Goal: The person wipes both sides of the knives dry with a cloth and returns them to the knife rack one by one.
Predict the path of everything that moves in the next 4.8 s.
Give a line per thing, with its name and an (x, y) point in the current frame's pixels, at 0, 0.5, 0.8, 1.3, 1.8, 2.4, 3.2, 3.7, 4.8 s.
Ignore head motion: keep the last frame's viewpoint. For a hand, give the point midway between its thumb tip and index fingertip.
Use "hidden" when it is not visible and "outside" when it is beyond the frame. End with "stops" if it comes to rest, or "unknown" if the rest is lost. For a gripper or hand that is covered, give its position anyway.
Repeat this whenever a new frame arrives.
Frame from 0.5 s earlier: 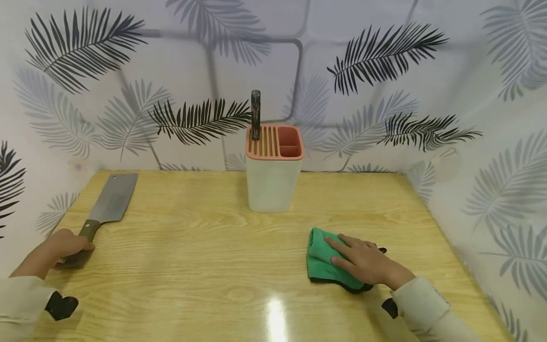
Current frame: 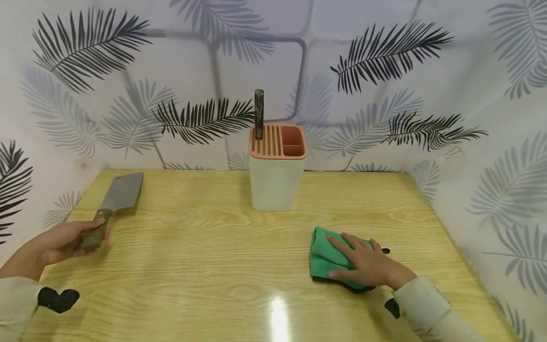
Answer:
steel cleaver with olive-brown handle: (116, 200) (131, 193) (140, 178) (163, 176) (207, 191) (264, 194) (283, 198) (291, 209) (277, 180)
green cloth with black trim: (340, 257) (339, 256) (336, 254) (336, 252) (334, 224) (264, 212) (278, 199) (298, 147) (280, 183)
left hand: (126, 221) (137, 215) (156, 205) (192, 216) (226, 236) (269, 241) (280, 246) (285, 253) (281, 225)
right hand: (326, 248) (330, 250) (332, 247) (336, 239) (335, 214) (274, 209) (286, 199) (307, 150) (285, 188)

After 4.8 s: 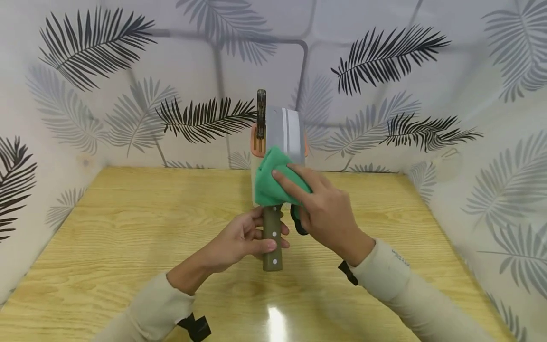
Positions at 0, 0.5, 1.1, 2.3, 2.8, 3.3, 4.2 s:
steel cleaver with olive-brown handle: (281, 176) (284, 178) (298, 200) (300, 195) (293, 191) (303, 198) (286, 187)
green cloth with black trim: (281, 181) (279, 225) (298, 145) (301, 144) (292, 173) (305, 162) (291, 191)
left hand: (282, 222) (282, 227) (290, 241) (292, 233) (291, 234) (303, 242) (298, 224)
right hand: (286, 186) (284, 225) (295, 149) (303, 147) (298, 176) (305, 161) (278, 194)

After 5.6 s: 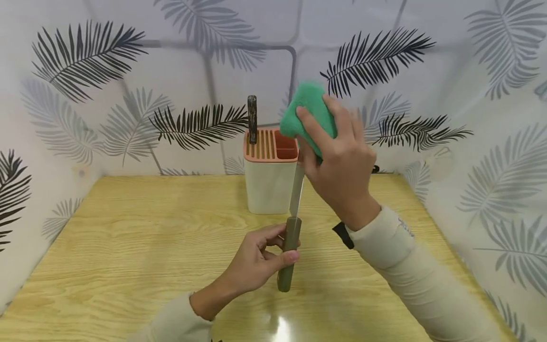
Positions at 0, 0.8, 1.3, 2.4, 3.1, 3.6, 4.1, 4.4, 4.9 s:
steel cleaver with olive-brown handle: (297, 187) (295, 182) (290, 181) (292, 189) (287, 193) (279, 180) (282, 177) (283, 168) (288, 179)
green cloth with black trim: (309, 117) (313, 109) (296, 156) (316, 140) (301, 137) (281, 188) (286, 165) (280, 175) (296, 138)
left hand: (300, 231) (296, 229) (298, 222) (302, 240) (298, 246) (291, 237) (294, 232) (293, 231) (297, 228)
right hand: (297, 125) (301, 118) (291, 164) (309, 148) (295, 147) (274, 194) (262, 174) (256, 178) (273, 143)

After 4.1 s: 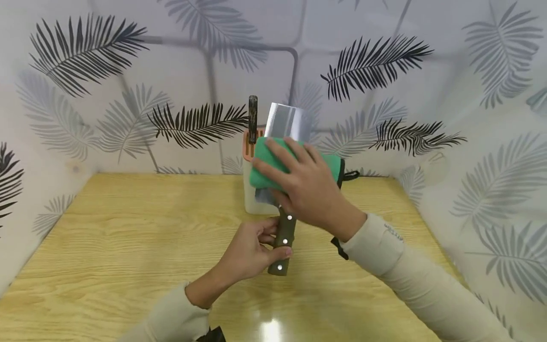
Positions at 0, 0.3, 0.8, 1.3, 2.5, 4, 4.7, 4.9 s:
steel cleaver with olive-brown handle: (281, 178) (283, 169) (287, 180) (270, 166) (271, 149) (284, 154) (274, 154) (288, 172)
green cloth with black trim: (286, 165) (280, 176) (297, 139) (284, 211) (299, 206) (312, 214) (312, 264) (323, 220)
left hand: (292, 232) (291, 231) (295, 228) (286, 220) (284, 210) (288, 215) (287, 210) (296, 220)
right hand: (262, 174) (256, 178) (274, 143) (271, 214) (286, 202) (304, 200) (303, 237) (313, 211)

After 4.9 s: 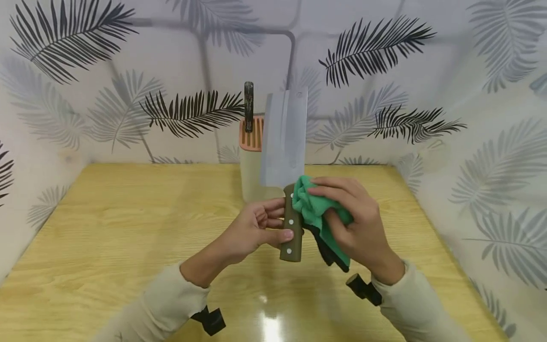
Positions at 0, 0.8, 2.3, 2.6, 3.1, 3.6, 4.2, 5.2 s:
steel cleaver with olive-brown handle: (285, 162) (300, 162) (297, 179) (292, 177) (286, 167) (283, 164) (270, 152) (281, 161)
green cloth with black trim: (320, 211) (316, 207) (318, 155) (303, 172) (296, 175) (301, 211) (332, 236) (339, 246)
left hand: (293, 211) (300, 220) (299, 232) (295, 230) (293, 224) (292, 217) (285, 207) (290, 211)
right hand: (310, 201) (307, 187) (314, 133) (289, 152) (279, 170) (301, 202) (321, 219) (288, 149)

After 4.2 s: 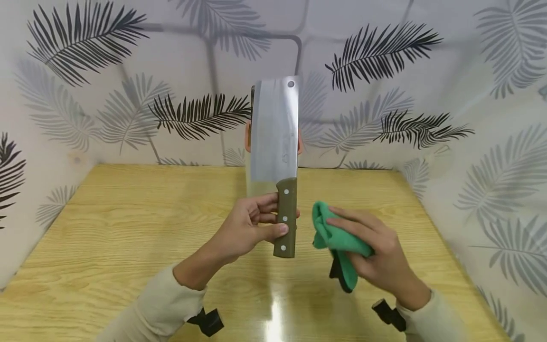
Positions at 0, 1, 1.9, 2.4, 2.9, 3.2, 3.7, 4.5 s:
steel cleaver with olive-brown handle: (276, 155) (288, 164) (274, 156) (269, 149) (267, 153) (263, 148) (264, 125) (270, 116)
green cloth with black trim: (338, 239) (344, 250) stops
left hand: (291, 209) (296, 214) (287, 188) (279, 179) (267, 168) (268, 149) (275, 113) (281, 89)
right hand: (327, 222) (293, 152) (288, 157) stops

